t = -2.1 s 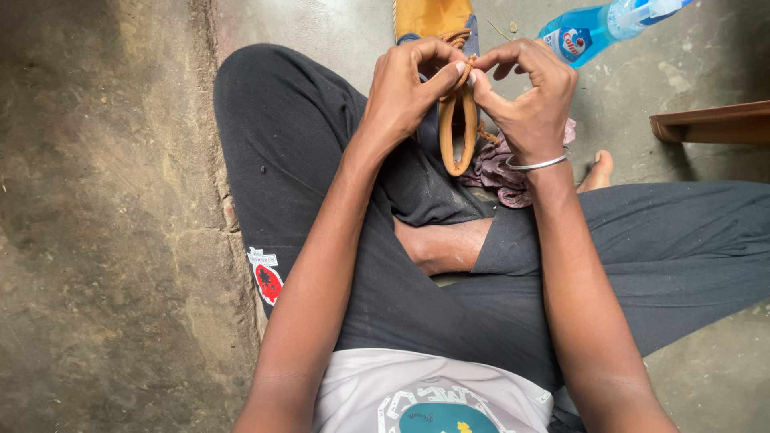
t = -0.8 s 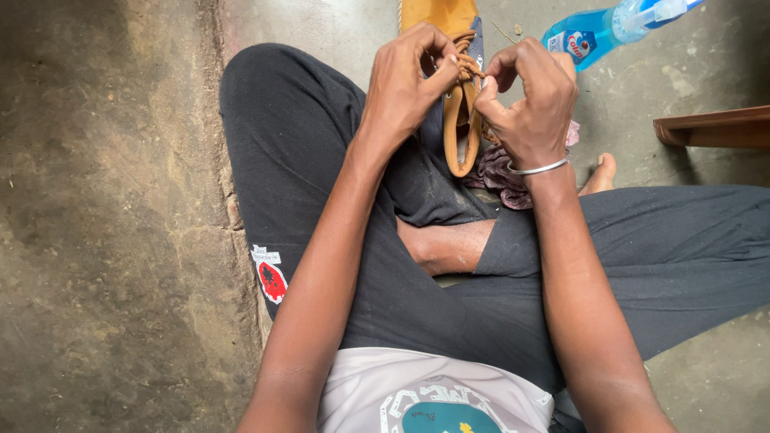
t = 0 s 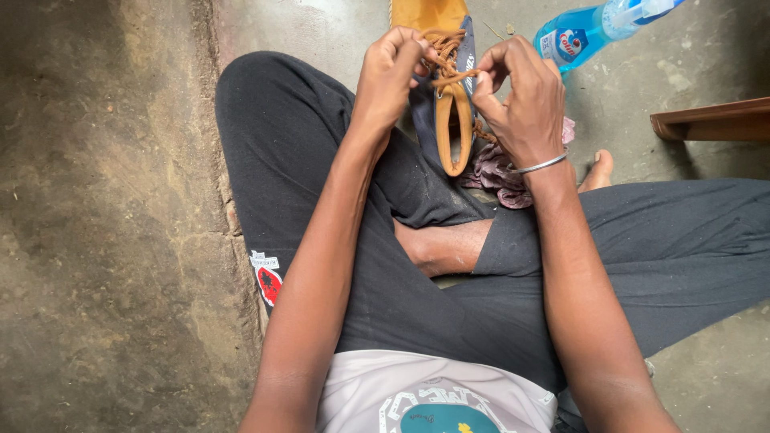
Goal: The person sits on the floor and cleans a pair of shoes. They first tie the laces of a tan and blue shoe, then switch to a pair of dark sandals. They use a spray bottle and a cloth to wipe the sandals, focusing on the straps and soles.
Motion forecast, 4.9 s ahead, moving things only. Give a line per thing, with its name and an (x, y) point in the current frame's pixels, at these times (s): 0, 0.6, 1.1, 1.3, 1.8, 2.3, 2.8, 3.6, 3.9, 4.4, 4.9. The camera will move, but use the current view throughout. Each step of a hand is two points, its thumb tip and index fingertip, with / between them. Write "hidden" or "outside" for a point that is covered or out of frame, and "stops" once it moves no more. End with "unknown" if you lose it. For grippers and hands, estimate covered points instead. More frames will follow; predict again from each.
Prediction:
tan and blue lace-up shoe: (443, 72) (442, 70) (441, 70) (443, 72) (445, 70) (445, 68) (444, 66) (448, 61) (448, 40) (453, 7) (477, 60)
left hand: (423, 34)/(433, 45) (465, 94)/(454, 72) (464, 54)/(465, 59) (441, 23)/(460, 14) (328, 10)/(354, 12) (407, 26)/(409, 20) (430, 47)/(429, 18) (461, 8)/outside (458, 62)/outside (457, 25)/outside (435, 94)/(431, 56)
right hand: (482, 78)/(491, 72) (514, 55)/(511, 31) (524, 42)/(527, 14) (488, 62)/(499, 19) (542, 36)/(537, 35) (547, 27)/(546, 22) (470, 71)/(476, 75) (443, 77)/(459, 54) (503, 58)/(512, 7) (470, 23)/outside (515, 93)/(531, 39)

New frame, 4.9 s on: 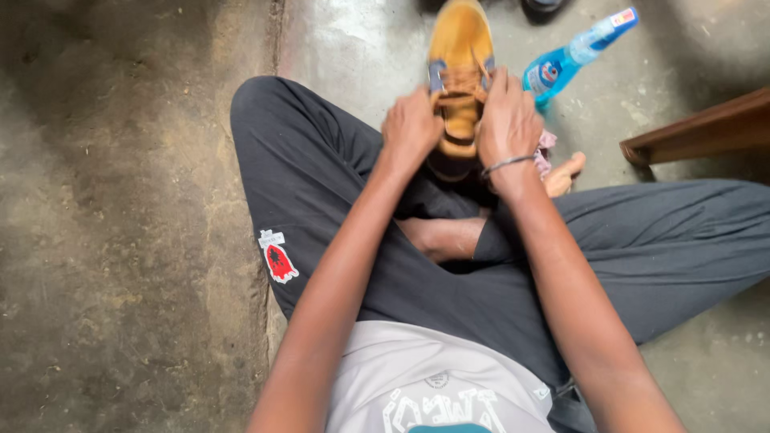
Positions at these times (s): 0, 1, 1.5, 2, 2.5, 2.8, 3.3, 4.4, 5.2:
tan and blue lace-up shoe: (460, 87) (430, 80) (438, 87) (439, 80) (440, 81) (439, 89) (444, 71) (457, 77) (446, 75)
left hand: (429, 118)/(427, 91) (426, 86)/(428, 84) (424, 88)/(426, 88) (428, 89)/(423, 86) (441, 90)/(411, 55) (420, 97)/(419, 106) (462, 53)/(456, 52) (463, 70)/(439, 83) (447, 80)/(446, 81)
right hand: (489, 110)/(496, 68) (444, 68)/(446, 67) (457, 89)/(459, 83) (449, 101)/(460, 75) (449, 106)/(474, 62) (455, 120)/(492, 81) (432, 100)/(445, 88) (448, 110)/(456, 108) (454, 86)/(451, 73)

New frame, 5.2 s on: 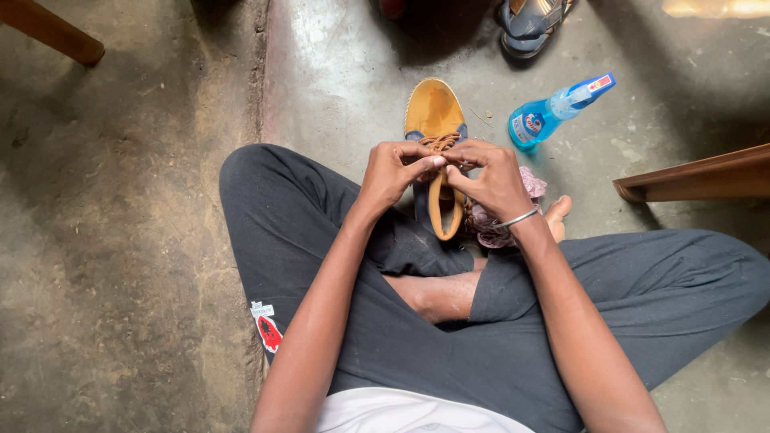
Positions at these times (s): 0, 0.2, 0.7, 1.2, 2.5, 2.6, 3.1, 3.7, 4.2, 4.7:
left hand: (441, 159)/(440, 157) (433, 161)/(428, 155) (442, 154)/(442, 158) (442, 156)/(437, 157) (427, 154)/(421, 152) (425, 156)/(418, 152) (447, 156)/(450, 169) (451, 171)/(444, 165) (440, 176)/(429, 139) (422, 176)/(406, 155)
right hand: (448, 166)/(444, 152) (447, 166)/(446, 156) (451, 159)/(457, 152) (484, 132)/(474, 148) (476, 152)/(485, 154) (477, 154)/(487, 154) (446, 157)/(451, 154) (461, 163)/(454, 148) (443, 184)/(466, 150) (479, 179)/(493, 165)

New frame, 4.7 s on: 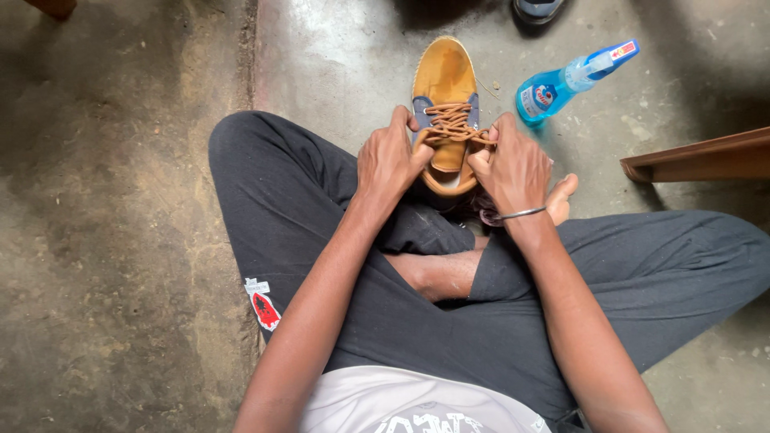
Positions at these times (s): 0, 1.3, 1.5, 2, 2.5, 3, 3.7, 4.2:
tan and blue lace-up shoe: (448, 120) (443, 117) (441, 116) (443, 119) (438, 106) (423, 91) (451, 103) (439, 116)
left hand: (424, 148)/(407, 125) (432, 157)/(410, 136) (434, 157)/(412, 140) (436, 158)/(411, 112) (438, 129)/(429, 111) (420, 126)/(426, 118) (386, 86)/(372, 73) (370, 79)/(431, 64)
right hand: (484, 152)/(500, 137) (456, 160)/(455, 143) (455, 143)/(462, 132) (466, 131)/(463, 123) (451, 164)/(439, 136) (436, 140)/(432, 125) (545, 114)/(472, 94) (542, 117)/(471, 98)

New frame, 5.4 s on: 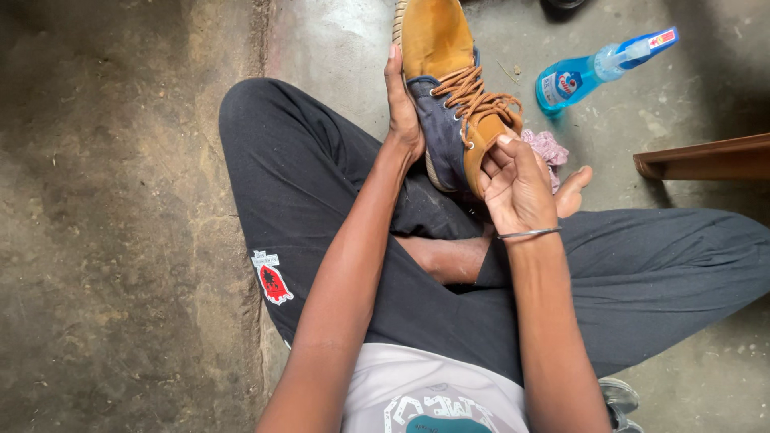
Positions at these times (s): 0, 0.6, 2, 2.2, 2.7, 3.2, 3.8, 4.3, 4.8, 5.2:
tan and blue lace-up shoe: (452, 96) (448, 92) (442, 96) (441, 101) (466, 102) (462, 92) (478, 103) (473, 99) stops
left hand: (389, 50)/(440, 40) (380, 54)/(430, 39) (382, 47)/(448, 46) (391, 49)/(449, 53) (398, 53)/(483, 66) (404, 57)/(483, 65) (423, 73)/(491, 75) (421, 64)/(484, 68) (433, 69)/(495, 80) (429, 70)/(496, 77)
right hand: (505, 144)/(492, 128) (556, 126)/(525, 126) (530, 143)/(508, 150) (523, 148)/(504, 152) (483, 182)/(498, 161) (499, 164)/(494, 160) (529, 155)/(530, 148) (544, 153)/(526, 146) (529, 148)/(512, 146) (539, 150)/(523, 143)

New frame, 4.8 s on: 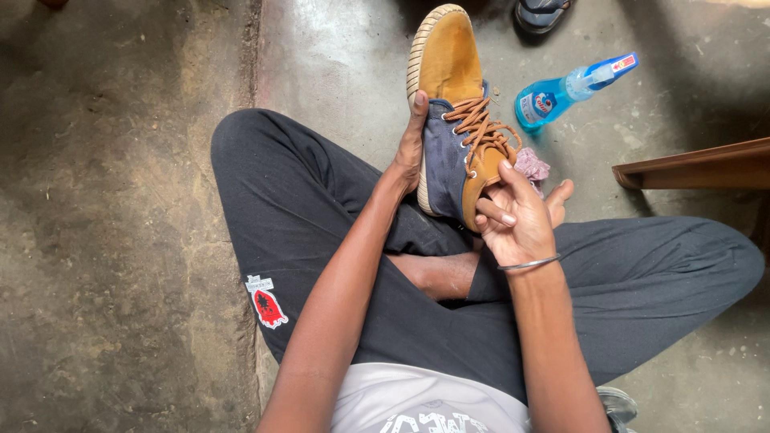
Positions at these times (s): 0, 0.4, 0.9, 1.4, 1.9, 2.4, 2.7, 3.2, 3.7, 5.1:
tan and blue lace-up shoe: (457, 120) (456, 120) (456, 121) (460, 125) (459, 125) (457, 124) (457, 124) (452, 120) (457, 123) (463, 144)
left hand: (416, 95)/(474, 103) (412, 96)/(475, 100) (417, 94)/(473, 99) (429, 96)/(468, 105) (426, 96)/(473, 105) (426, 98)/(470, 104) (425, 98)/(465, 103) (404, 93)/(461, 95) (403, 90)/(456, 88) (419, 114)/(461, 108)
right hand: (510, 164)/(494, 163) (520, 166)/(504, 160) (524, 168)/(507, 162) (525, 165)/(506, 162) (531, 160)/(508, 150) (524, 167)/(504, 160) (519, 169)/(501, 166) (510, 170)/(491, 174) (497, 177)/(479, 187) (509, 133)/(508, 132)

